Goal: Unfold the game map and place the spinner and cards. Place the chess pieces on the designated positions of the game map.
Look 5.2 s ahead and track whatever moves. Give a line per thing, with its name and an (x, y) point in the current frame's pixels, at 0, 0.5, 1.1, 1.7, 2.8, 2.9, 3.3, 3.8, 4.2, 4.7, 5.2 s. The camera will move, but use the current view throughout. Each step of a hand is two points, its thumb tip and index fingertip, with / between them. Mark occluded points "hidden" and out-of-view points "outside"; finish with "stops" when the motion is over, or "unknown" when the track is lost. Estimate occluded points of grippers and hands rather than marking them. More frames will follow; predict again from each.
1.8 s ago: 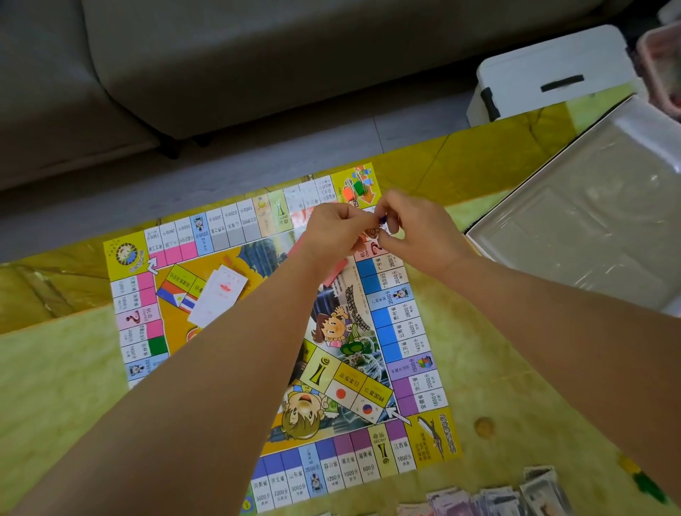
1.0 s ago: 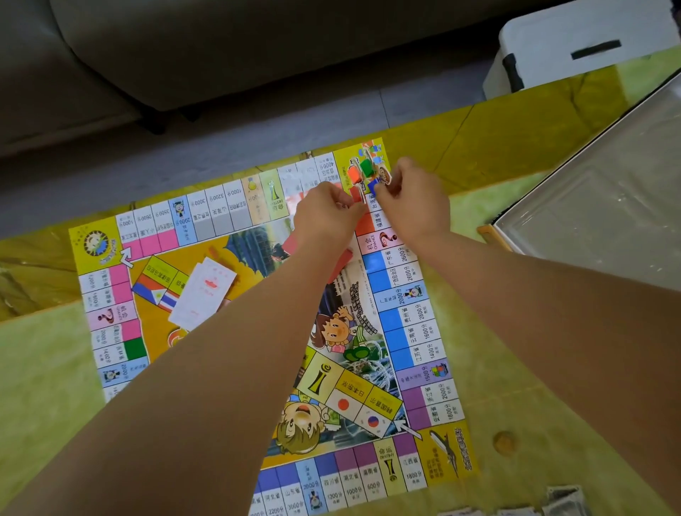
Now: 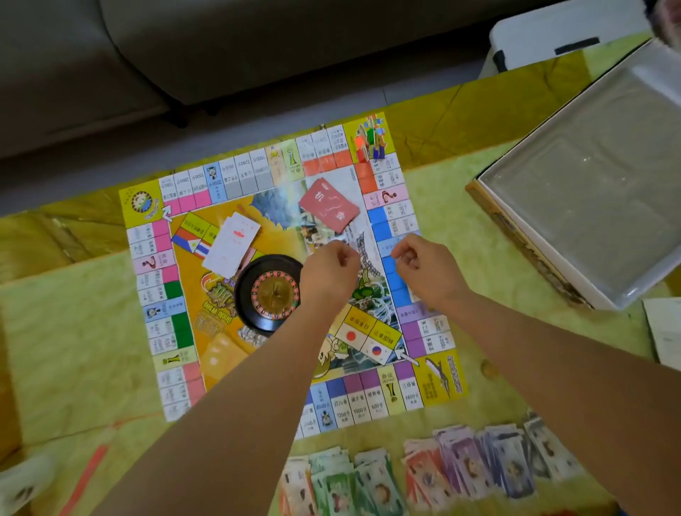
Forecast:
left hand: (354, 252)/(355, 259) (361, 351)/(361, 331) (371, 428)/(371, 404) outside outside outside outside outside outside outside outside
right hand: (401, 259)/(393, 258) (392, 342)/(387, 318) (423, 421)/(411, 400) outside outside outside outside outside outside outside outside

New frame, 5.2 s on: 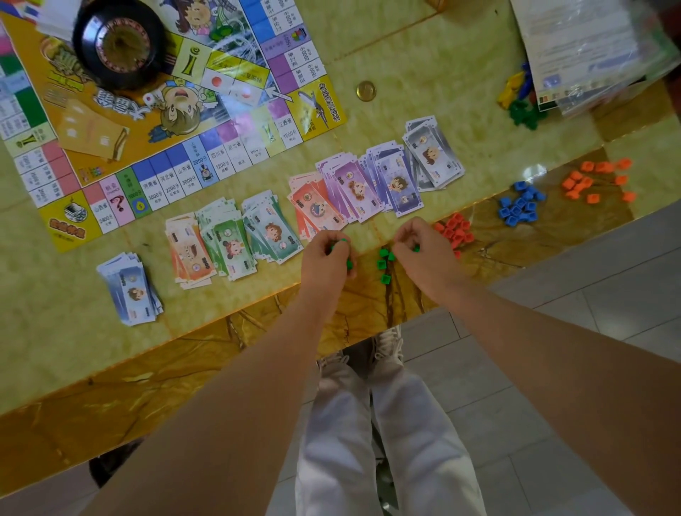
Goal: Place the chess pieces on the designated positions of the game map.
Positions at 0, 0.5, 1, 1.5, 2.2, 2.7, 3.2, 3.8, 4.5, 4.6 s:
bunch of small green plastic houses: (380, 259) (374, 263) (386, 276) (385, 272) (386, 278) (364, 229) (341, 221) (310, 225) (269, 167) (253, 160)
left hand: (341, 251)/(349, 245) (356, 241)/(357, 257) (380, 245)/(364, 275) (364, 242)/(355, 272) (368, 258)/(360, 254) (328, 219)/(342, 238) (309, 224)/(325, 228) (303, 200)/(319, 216) (262, 149)/(274, 151) (248, 139)/(258, 147)
right hand: (394, 244)/(394, 241) (385, 257)/(382, 244) (418, 216)/(417, 218) (416, 227)/(415, 230) (378, 281)/(386, 269) (389, 218)/(388, 225) (378, 201)/(373, 206) (358, 189)/(361, 204) (322, 142)/(305, 147) (308, 128)/(295, 138)

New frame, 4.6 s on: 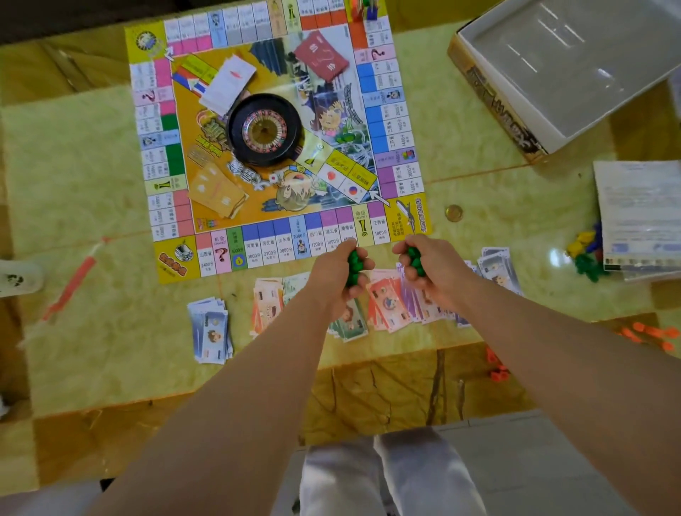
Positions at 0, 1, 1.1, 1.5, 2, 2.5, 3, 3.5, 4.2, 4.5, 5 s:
bunch of small green plastic houses: (358, 265) (290, 248) (287, 246) (275, 251) (282, 262) (316, 242) (308, 245) (298, 247) stops
left hand: (355, 242)/(365, 256) (280, 226)/(291, 233) (274, 227)/(286, 231) (262, 233)/(273, 240) (276, 248)/(279, 251) (289, 247)/(289, 244) (284, 261)/(290, 234) (271, 260)/(282, 232) (285, 264)/(289, 271) (339, 290)/(340, 292) (461, 360)/(466, 339)
right hand: (405, 244)/(395, 253) (333, 227)/(320, 230) (326, 223)/(315, 228) (313, 236)/(300, 237) (310, 244)/(299, 245) (311, 243)/(306, 236) (314, 250)/(306, 225) (325, 245)/(309, 224) (315, 257)/(315, 266) (381, 276)/(371, 274) (518, 363)/(532, 340)

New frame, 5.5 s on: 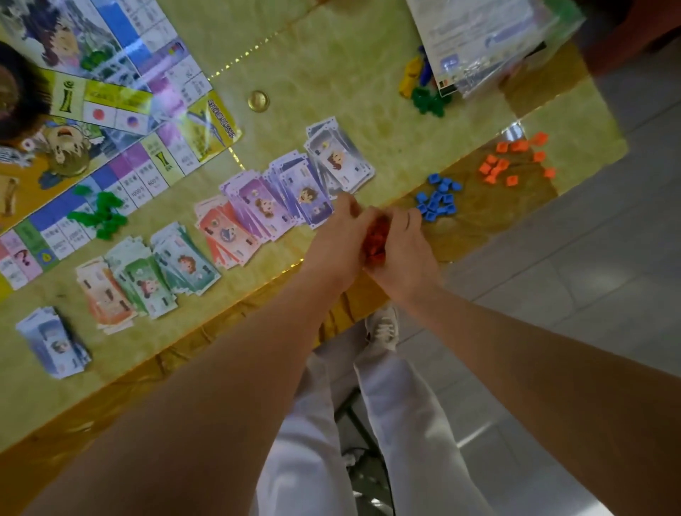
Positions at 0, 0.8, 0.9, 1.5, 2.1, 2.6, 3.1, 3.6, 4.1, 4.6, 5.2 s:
bunch of small red plastic houses: (376, 238) (368, 241) (368, 242) (368, 245) (367, 241) (364, 237) (358, 236) (361, 231) (358, 228) stops
left hand: (364, 245)/(381, 212) (335, 240)/(345, 224) (337, 235)/(341, 223) (366, 278)/(345, 263) (342, 240)/(347, 260) (360, 244)/(352, 230) (323, 236)/(336, 246) (351, 222)/(337, 257) (362, 239)/(345, 238) (314, 227)/(324, 237) (344, 226)/(344, 210)
right hand: (364, 259)/(389, 213) (394, 227)/(386, 213) (397, 220)/(388, 211) (383, 242)/(387, 232) (390, 238)/(387, 250) (374, 243)/(376, 236) (363, 246)/(368, 234) (403, 221)/(401, 239) (375, 216)/(378, 217) (383, 214)/(371, 220) (362, 217)/(361, 209)

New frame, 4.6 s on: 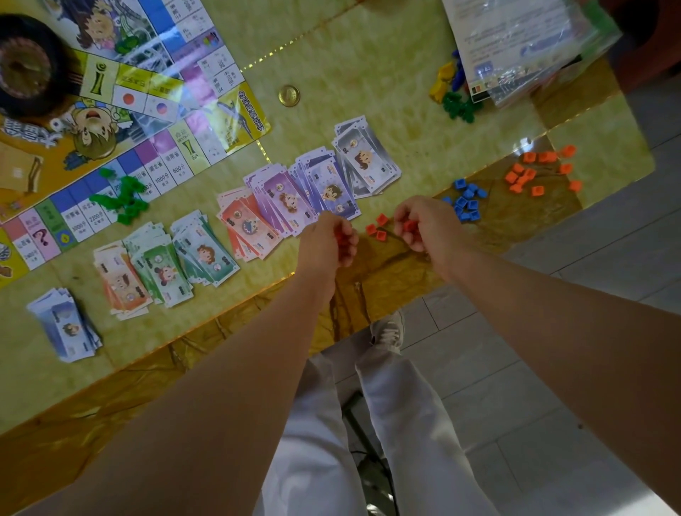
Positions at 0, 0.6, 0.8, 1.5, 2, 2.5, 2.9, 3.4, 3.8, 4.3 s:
bunch of small red plastic houses: (377, 230) (379, 227) (380, 228) (379, 230) (310, 227) (176, 207) (33, 195) outside outside outside
left hand: (337, 224)/(349, 235) (368, 225)/(368, 210) (371, 225)/(367, 216) (334, 219)/(340, 242) (311, 209)/(326, 212) (201, 186)/(204, 194) (82, 178)/(94, 182) (10, 213)/(6, 209) outside outside
right hand: (407, 216)/(396, 221) (385, 217)/(384, 209) (388, 221)/(383, 202) (368, 231)/(381, 222) (382, 188)/(377, 191) (261, 164)/(248, 172) (137, 149)/(124, 169) (15, 180)/(8, 188) outside outside

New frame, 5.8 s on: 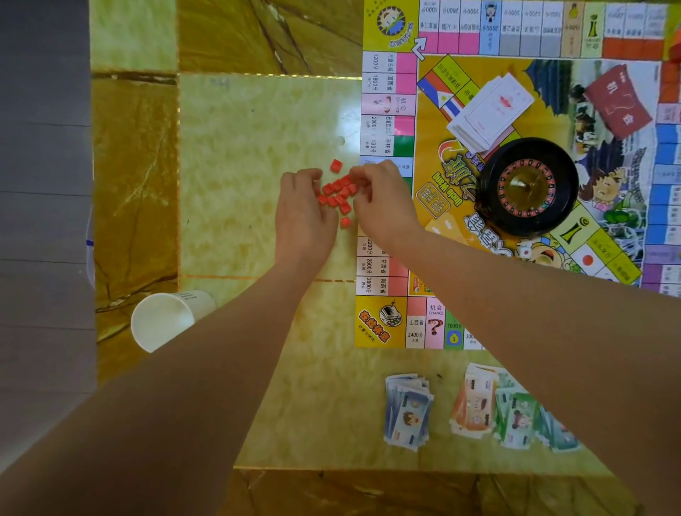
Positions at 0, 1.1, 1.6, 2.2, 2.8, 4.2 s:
bunch of small red plastic houses: (337, 194) (362, 220) hidden hidden hidden hidden
left hand: (320, 209)/(316, 175) (478, 316)/(483, 300) outside/(679, 484) outside outside outside
right hand: (367, 191)/(354, 171) (524, 326)/(505, 315) outside outside outside outside

